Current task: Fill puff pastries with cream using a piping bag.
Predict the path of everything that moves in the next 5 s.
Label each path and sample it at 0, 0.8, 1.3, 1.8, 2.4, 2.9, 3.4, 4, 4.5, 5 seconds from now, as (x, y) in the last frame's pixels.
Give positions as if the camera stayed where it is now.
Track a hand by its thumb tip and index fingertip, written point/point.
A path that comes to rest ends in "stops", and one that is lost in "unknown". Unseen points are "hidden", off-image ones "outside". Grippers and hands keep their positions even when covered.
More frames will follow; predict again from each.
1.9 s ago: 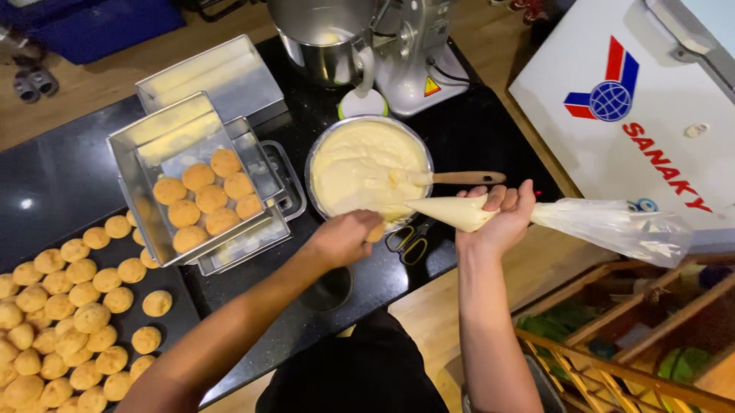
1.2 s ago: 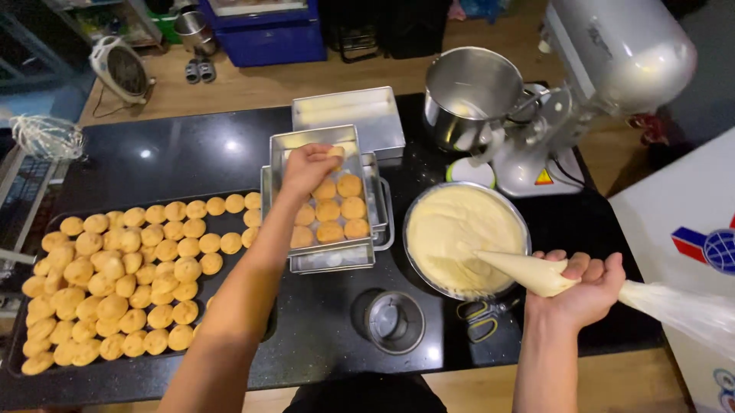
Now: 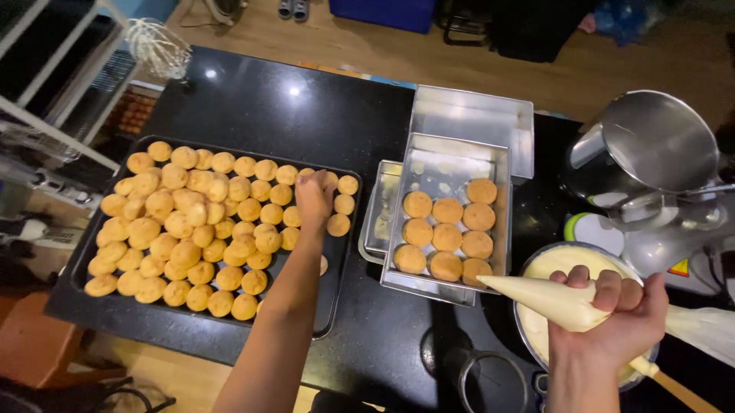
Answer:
clear piping bag of cream: (643, 314) (648, 314) outside outside outside outside outside outside outside outside
round golden puff pastry: (326, 180) (460, 257) (533, 293) (570, 304) (579, 306) (587, 314) (596, 341) (571, 380) (607, 393) (575, 374)
left hand: (336, 186)/(329, 174) (452, 267)/(456, 232) (537, 318)/(533, 271) (577, 330)/(572, 284) (586, 330)/(581, 288) (603, 343)/(596, 299) (612, 372)/(612, 327) (563, 386)/(605, 384) outside/(642, 391) (569, 390)/(613, 382)
right hand: (661, 287)/(619, 323) (689, 284)/(625, 312) outside outside outside outside outside outside outside outside

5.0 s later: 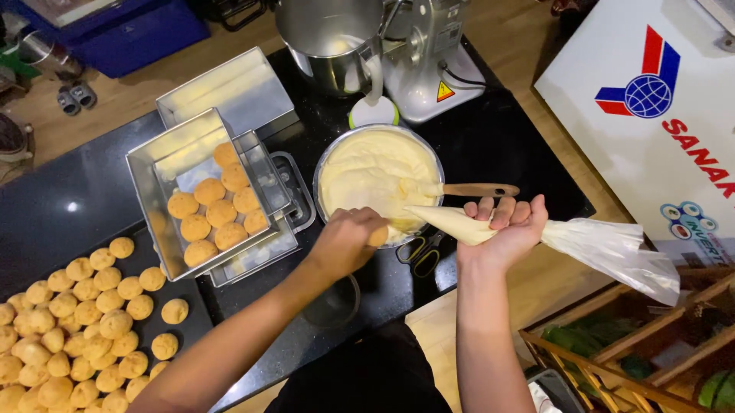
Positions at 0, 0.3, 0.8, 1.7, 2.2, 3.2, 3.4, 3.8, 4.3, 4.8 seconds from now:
clear piping bag of cream: (539, 232) (541, 235) (545, 233) (514, 238) (504, 235) (520, 231) (521, 231) (514, 233) (514, 240) (484, 236)
round golden puff pastry: (378, 234) (383, 236) (374, 214) (272, 168) (200, 167) stops
left hand: (372, 250)/(388, 220) (373, 248)/(387, 235) (390, 218)/(375, 208) (273, 146)/(283, 157) (218, 155)/(184, 152) (261, 202)/(312, 181) (287, 209)/(322, 191) (296, 210)/(327, 198) (311, 246)/(333, 224) (250, 212)/(295, 177)
right hand: (545, 198)/(513, 228) (549, 202)/(518, 230) (550, 200)/(518, 230) (526, 206)/(488, 240) (515, 203)/(475, 238) (527, 196)/(490, 230) (528, 197)/(492, 233) (519, 198)/(485, 236) (516, 202)/(482, 243) (483, 201)/(447, 235)

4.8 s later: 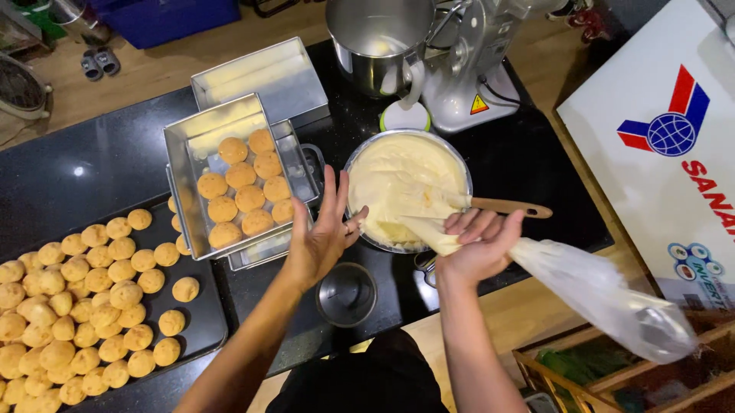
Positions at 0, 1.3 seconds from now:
clear piping bag of cream: (524, 251) (467, 316)
left hand: (296, 199)/(337, 169) (254, 213)/(303, 174)
right hand: (527, 216)/(485, 246) (449, 260)/(430, 277)

